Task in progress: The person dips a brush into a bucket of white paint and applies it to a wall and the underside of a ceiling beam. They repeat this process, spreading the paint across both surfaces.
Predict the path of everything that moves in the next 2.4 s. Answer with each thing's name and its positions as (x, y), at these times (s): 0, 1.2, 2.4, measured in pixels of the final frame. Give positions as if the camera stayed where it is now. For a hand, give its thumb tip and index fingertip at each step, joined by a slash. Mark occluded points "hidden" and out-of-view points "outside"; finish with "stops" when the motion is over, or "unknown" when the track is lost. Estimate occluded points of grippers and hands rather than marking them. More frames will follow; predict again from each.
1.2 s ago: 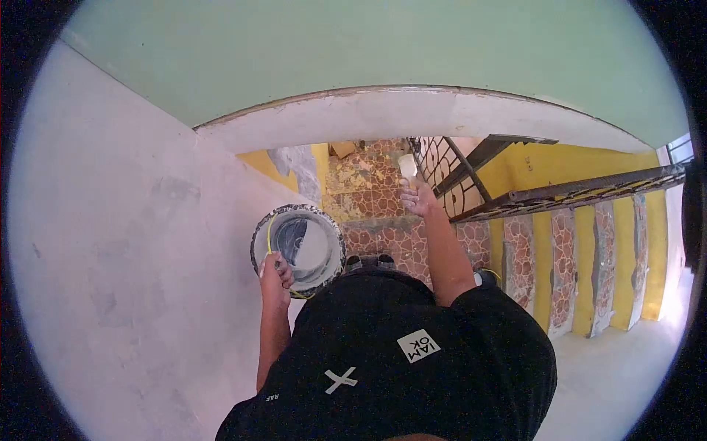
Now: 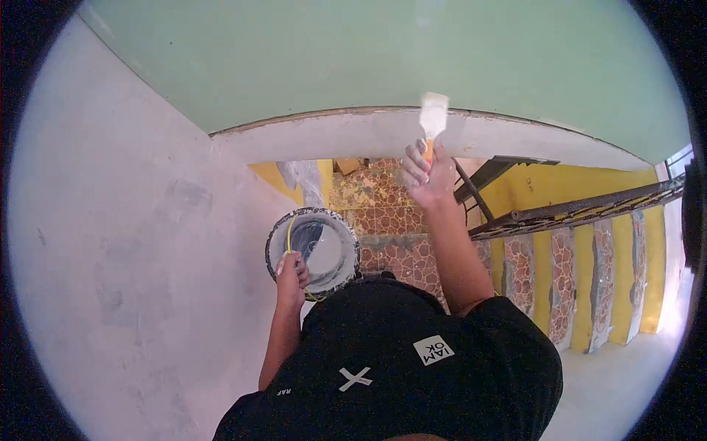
paint bucket with yellow handle: (313, 252) (304, 260) (291, 257)
paintbrush with orange handle: (433, 125) (398, 172) (319, 238)
left hand: (298, 253)/(295, 261) (294, 260)/(294, 268) (320, 271)/(316, 267)
right hand: (434, 138)/(426, 149) (388, 191)/(394, 190) (324, 257)/(326, 251)

